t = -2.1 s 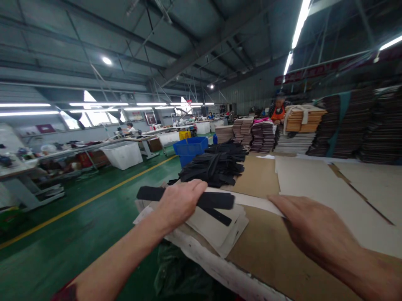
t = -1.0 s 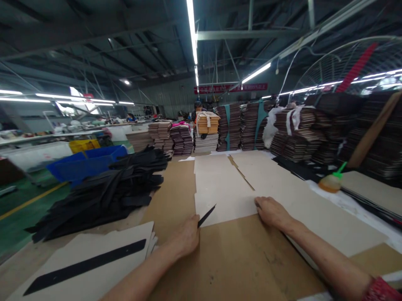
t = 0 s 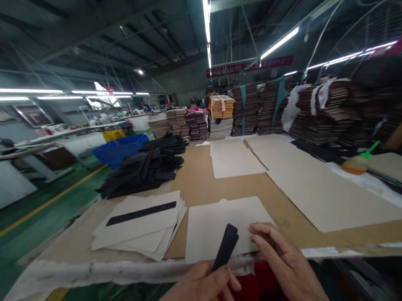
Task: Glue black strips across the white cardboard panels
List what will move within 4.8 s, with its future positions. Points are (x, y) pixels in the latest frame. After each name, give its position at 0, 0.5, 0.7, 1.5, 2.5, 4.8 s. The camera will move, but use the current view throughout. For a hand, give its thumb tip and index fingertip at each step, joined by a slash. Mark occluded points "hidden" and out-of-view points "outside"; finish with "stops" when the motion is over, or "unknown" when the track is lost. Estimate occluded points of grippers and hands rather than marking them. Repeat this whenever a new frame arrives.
black strip: hidden hidden (231, 247) (234, 265) (226, 223) (230, 223)
black strip: (223, 255) (226, 254) (223, 246) (213, 264) (189, 229) (194, 229)
left hand: (232, 267)/(240, 292) (232, 261)/(246, 288) (230, 256)/(243, 283) (225, 283)/(230, 295) (197, 229)/(196, 230) (191, 232)/(195, 228)
right hand: (257, 239)/(250, 235) (241, 249)/(234, 239) (246, 250)/(241, 245) (260, 248)/(257, 241) (262, 214)/(260, 216) unknown

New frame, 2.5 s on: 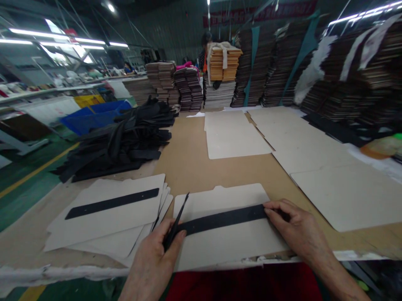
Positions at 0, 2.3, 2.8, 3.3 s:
black strip: (221, 220) (227, 219) (227, 218) (230, 217)
black strip: (173, 227) (180, 225) (182, 223) (188, 233)
left hand: (183, 229)/(183, 227) (177, 230)/(183, 223) (177, 231)/(183, 220) (176, 239)/(191, 221)

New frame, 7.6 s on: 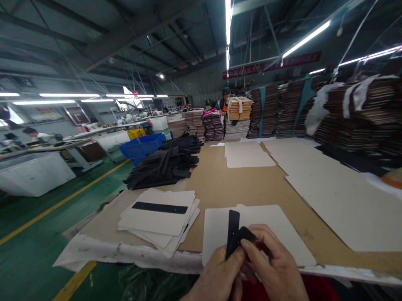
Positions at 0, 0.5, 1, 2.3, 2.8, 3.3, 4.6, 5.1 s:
black strip: (242, 242) (264, 271) (246, 266) (244, 238) (242, 240) (243, 240) (256, 243) (256, 243)
black strip: (231, 242) (215, 245) (194, 234) (201, 226) (202, 224) (202, 224) (206, 227) (208, 227)
left hand: (248, 244)/(253, 282) (225, 243)/(228, 268) (214, 236)/(208, 241) (216, 224)/(209, 227) (216, 224)/(209, 229) (216, 224)/(210, 229) (211, 234)/(213, 233) (211, 235)/(210, 230)
right hand: (244, 243)/(241, 241) (255, 246)/(258, 251) (282, 281)/(277, 279) (281, 223)/(283, 222) stops

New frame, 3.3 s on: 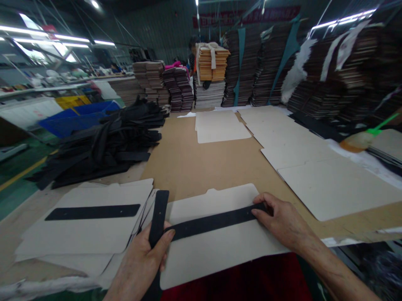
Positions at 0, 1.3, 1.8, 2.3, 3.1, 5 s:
white cardboard panel: (219, 232) (219, 232) (219, 232) (219, 232) (223, 237) (94, 228)
black strip: (215, 222) (223, 225) (224, 224) (220, 223) (223, 226) hidden
black strip: (156, 232) (164, 233) (168, 230) (193, 251) (185, 273) hidden
left hand: (176, 228)/(170, 232) (171, 240)/(174, 237) (172, 239)/(171, 232) (164, 259)/(194, 228) (174, 296)/(187, 238) unknown

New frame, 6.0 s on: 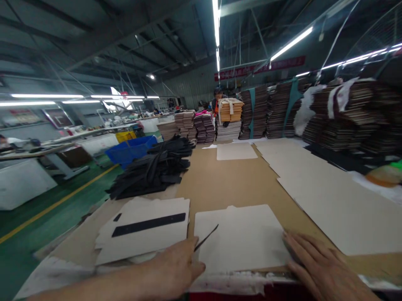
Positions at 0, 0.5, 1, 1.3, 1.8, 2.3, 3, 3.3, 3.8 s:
black strip: (198, 245) (238, 287) (234, 244) (233, 235) (234, 235) (233, 234) (240, 238) stops
left hand: (206, 261)/(205, 255) outside (203, 251)/(203, 259) (205, 242)/(204, 248) (207, 239)/(206, 241) (207, 239)/(205, 240) (204, 253)/(210, 247) (201, 244)/(204, 236) (201, 244)/(203, 235)
right hand: (298, 267)/(285, 252) (255, 267)/(252, 269) (278, 235)/(280, 235) (273, 226)/(274, 224) (273, 226)/(275, 224) (273, 226)/(274, 224) (274, 233)/(276, 234) stops

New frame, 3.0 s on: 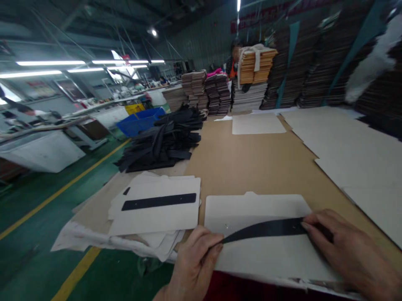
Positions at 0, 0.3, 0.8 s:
left hand: (216, 245)/(224, 238) (212, 230)/(215, 222) (212, 228)/(214, 218)

